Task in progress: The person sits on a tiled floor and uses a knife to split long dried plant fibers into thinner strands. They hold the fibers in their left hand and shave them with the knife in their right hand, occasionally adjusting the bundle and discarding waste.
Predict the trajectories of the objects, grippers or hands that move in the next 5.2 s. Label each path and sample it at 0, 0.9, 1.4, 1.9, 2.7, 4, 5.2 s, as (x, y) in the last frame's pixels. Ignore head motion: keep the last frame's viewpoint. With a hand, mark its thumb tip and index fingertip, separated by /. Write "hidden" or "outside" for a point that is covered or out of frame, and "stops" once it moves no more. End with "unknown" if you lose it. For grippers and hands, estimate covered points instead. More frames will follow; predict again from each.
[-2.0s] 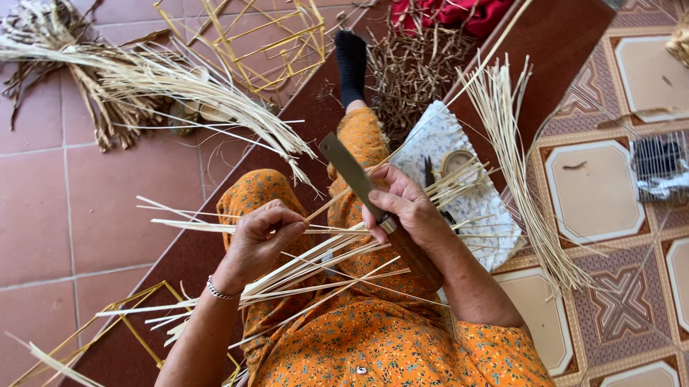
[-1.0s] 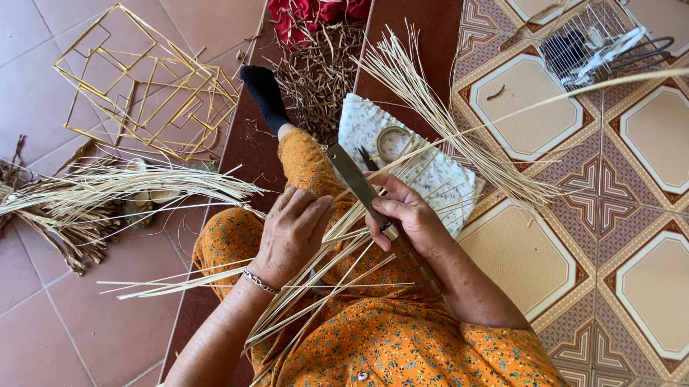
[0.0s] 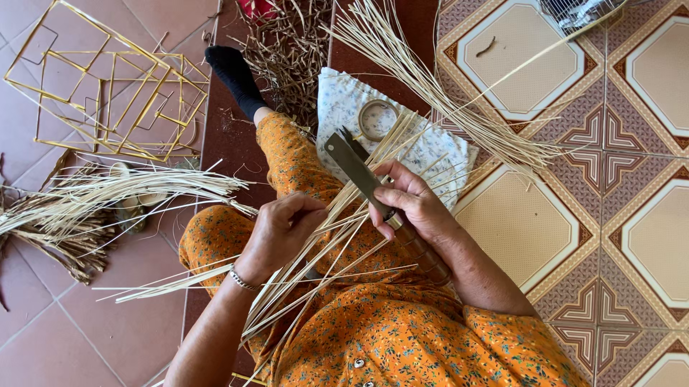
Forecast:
knife with wooden handle: (388, 212) (433, 182) (455, 171) (469, 159) (377, 219) (403, 210) (378, 178)
long pale fiber strip: (452, 114) (428, 138) (438, 133) (421, 143) (320, 84) (153, 242) (204, 276)
left hand: (325, 215)/(322, 210) (260, 247)/(262, 245) (218, 259)/(223, 256) (195, 259)/(203, 256) (336, 198)/(339, 197) (251, 174)/(249, 174) (266, 233)/(269, 226)
right hand: (380, 191)/(372, 179) (431, 158)/(426, 145) (453, 144)/(452, 134) (470, 134)/(471, 128) (369, 193)/(347, 169) (394, 187)/(379, 142) (372, 155)/(367, 158)

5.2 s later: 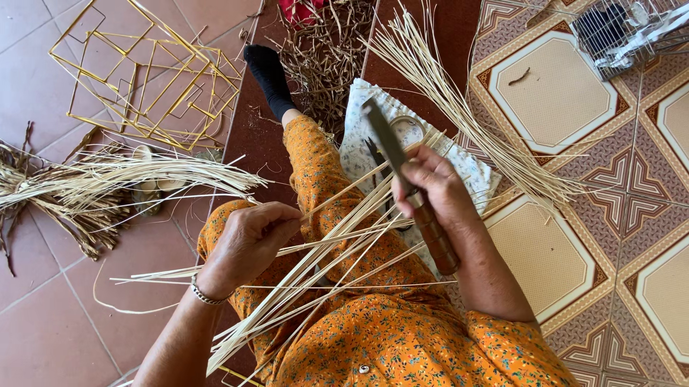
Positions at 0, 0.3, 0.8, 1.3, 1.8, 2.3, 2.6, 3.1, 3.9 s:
knife with wooden handle: (410, 190) (428, 194) (389, 205) (440, 172) (362, 216) (427, 190) (350, 230) (354, 208) (332, 214)
long pale fiber strip: (231, 258) (222, 247) (232, 261) (211, 268) (253, 241) (243, 224) (240, 243) (249, 252) (284, 206)
left hand: (295, 227)/(298, 220) (285, 212)/(287, 205) (302, 220)/(302, 217) (274, 228)/(276, 222) (293, 212)/(294, 205) (242, 230)/(244, 221) (269, 236)/(272, 211) (252, 266)/(251, 234) (260, 268)/(239, 245)
right hand: (408, 167)/(402, 169) (424, 171)/(402, 153) (380, 184)/(373, 180) (437, 144)/(428, 138) (349, 194)/(336, 181) (428, 141)/(402, 118) (331, 207)/(310, 192) (339, 186)/(326, 178) (318, 191)/(305, 179)

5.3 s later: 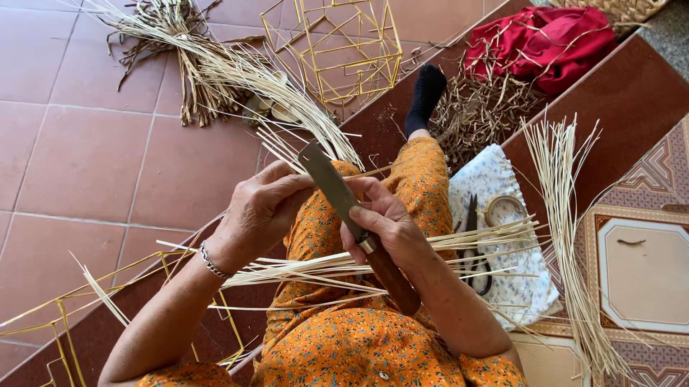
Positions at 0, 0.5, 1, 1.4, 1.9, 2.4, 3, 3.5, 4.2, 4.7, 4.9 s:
knife with wooden handle: (360, 231) (396, 207) (441, 177) (441, 201) (439, 200) (436, 195) (435, 190) (423, 189) (462, 206) (426, 242) (386, 236)
long pale fiber strip: (269, 199) (248, 205) (135, 233) outside outside outside outside (100, 348) (100, 348) hidden hidden
long pale fiber strip: hidden hidden hidden hidden hidden hidden hidden hidden (221, 255) (222, 317) (148, 347)
left hand: (312, 192)/(316, 179) (272, 203)/(273, 193) (182, 220)/(183, 210) (23, 240)/(26, 239) outside (62, 385)/(57, 374) (166, 376)/(154, 366) (168, 369)/(144, 370) (224, 322)/(229, 309) (209, 341)/(206, 330) (211, 366)/(211, 352)
right hand: (355, 207)/(341, 184) (395, 176)/(383, 166) (444, 145)/(426, 135) (441, 147)/(422, 140) (438, 155)/(423, 151) (434, 151)/(416, 148) (428, 148)/(415, 147) (420, 143)/(404, 140) (489, 158)/(462, 141) (427, 212)/(404, 171) (368, 210)/(350, 186)

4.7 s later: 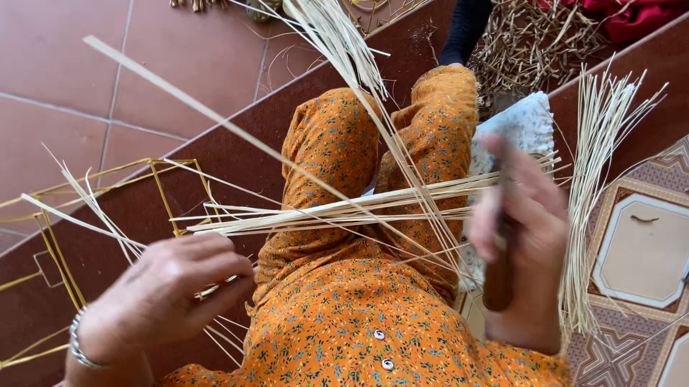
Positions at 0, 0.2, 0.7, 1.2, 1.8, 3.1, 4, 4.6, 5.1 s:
knife with wooden handle: (503, 224) (440, 207) (405, 252) (427, 228) (430, 159) (439, 141) (398, 165) (414, 157) (434, 143)
long pale fiber strip: (258, 263) (177, 283) (218, 343) (350, 211) (522, 40) (504, 53) (486, 57) (508, 62) (489, 77)
left hand: (242, 286)/(240, 274) (241, 312)/(243, 298) (58, 330)/(56, 311) unknown
right hand: (516, 191)/(493, 139) (430, 175)/(407, 144) (382, 232)/(360, 208) (413, 202)/(386, 169) (429, 122)/(416, 91) (442, 110)/(437, 84) (392, 137)/(384, 120) (414, 124)/(408, 117) (435, 111)/(430, 101)

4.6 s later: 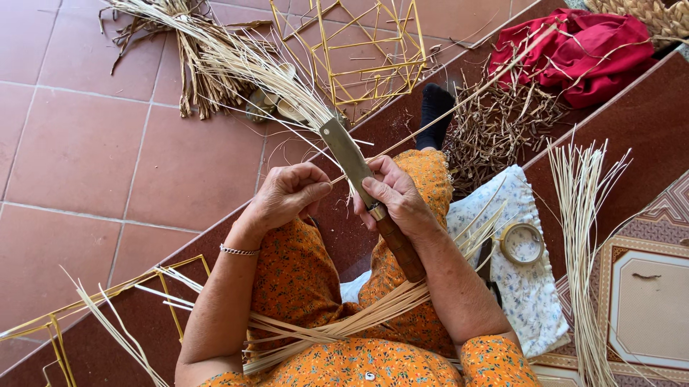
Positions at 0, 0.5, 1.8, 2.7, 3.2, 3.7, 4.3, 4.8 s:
knife with wooden handle: (374, 204) (391, 190) (387, 186) (380, 190) (372, 191) (375, 193) (386, 185) (379, 196)
long pale fiber strip: (444, 114) (433, 127) (419, 133) (404, 138) (386, 140) (373, 148) (358, 150) (349, 161)
left hand: (328, 188)/(327, 190) (302, 184)/(304, 184) (301, 175)/(299, 173) (319, 167)/(317, 166) (323, 166)/(322, 157) (329, 164)/(323, 164) (313, 163)/(311, 162) (331, 169)/(328, 166)
right hand: (368, 176)/(364, 170) (386, 163)/(382, 154) (385, 160)/(385, 149) (378, 165)/(379, 152) (370, 164)/(370, 153) (372, 166)/(373, 154) (384, 159)/(386, 147) (377, 168)/(378, 157)

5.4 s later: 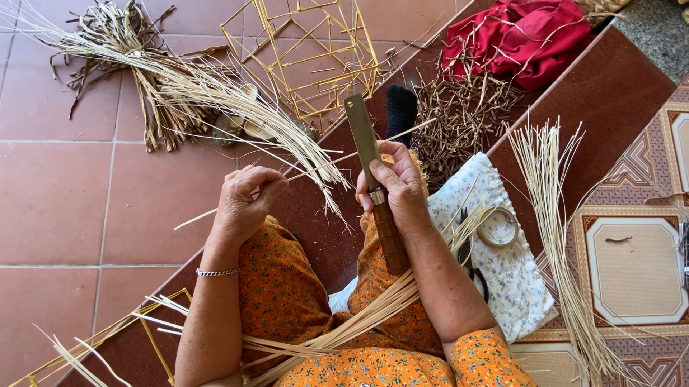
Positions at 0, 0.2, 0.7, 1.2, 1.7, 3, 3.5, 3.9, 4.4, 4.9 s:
knife with wooden handle: (376, 190) (375, 192) (376, 193) (392, 180) (369, 194) (355, 200) (344, 204) (358, 194) (372, 186) (342, 201)
long pale fiber strip: (307, 172) (302, 176) (300, 179) (295, 170) (290, 162) (384, 139) (393, 136) (397, 135) (367, 148) (324, 165)
left hand: (286, 183)/(282, 181) (288, 184)/(283, 182) (287, 188)/(284, 182) (270, 184)/(270, 180) (279, 163)/(278, 157) (299, 160)/(309, 136) (314, 166)/(314, 159) (310, 170)/(309, 166) (264, 171)/(270, 178) (315, 170)/(308, 166)
right hand: (374, 162)/(374, 149) (374, 164)/(373, 150) (373, 166)/(372, 154) (388, 155)/(389, 144) (364, 166)/(351, 145) (345, 174)/(331, 150) (335, 178)/(325, 160) (349, 168)/(341, 158) (371, 160)/(363, 150) (338, 175)/(331, 168)

